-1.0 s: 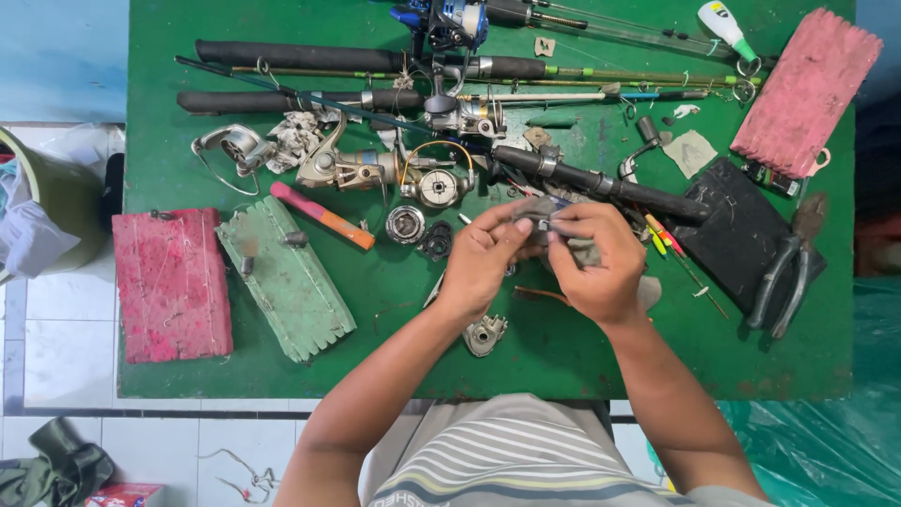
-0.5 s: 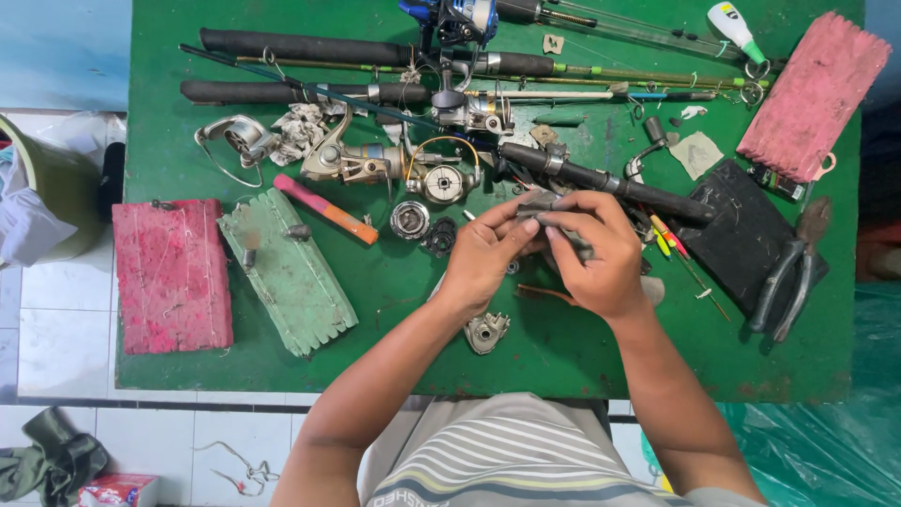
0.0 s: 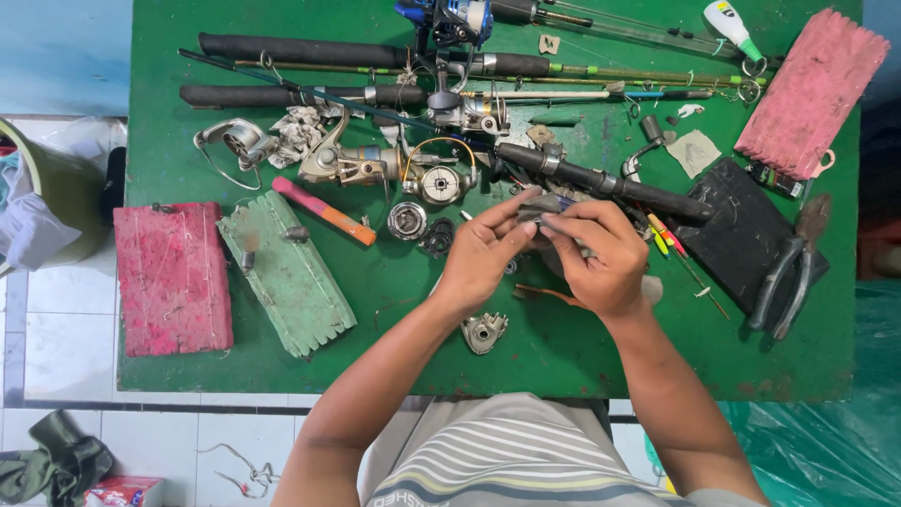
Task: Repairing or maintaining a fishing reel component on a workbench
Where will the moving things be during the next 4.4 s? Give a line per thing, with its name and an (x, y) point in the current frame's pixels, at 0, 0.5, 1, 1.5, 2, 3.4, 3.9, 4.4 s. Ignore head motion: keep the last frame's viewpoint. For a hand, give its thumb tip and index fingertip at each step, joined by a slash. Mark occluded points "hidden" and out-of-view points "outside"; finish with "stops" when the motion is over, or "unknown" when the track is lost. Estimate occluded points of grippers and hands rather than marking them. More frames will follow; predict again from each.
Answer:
small metal reel part: hidden hidden hidden hidden hidden hidden (564, 211) (548, 220)
right hand: (550, 218)/(548, 215) (548, 218)/(547, 218) (551, 223)/(548, 220) (554, 224)/(548, 221) (555, 227)/(552, 221) (548, 230)/(548, 225) (577, 211)/(576, 216) (563, 219)/(561, 224)

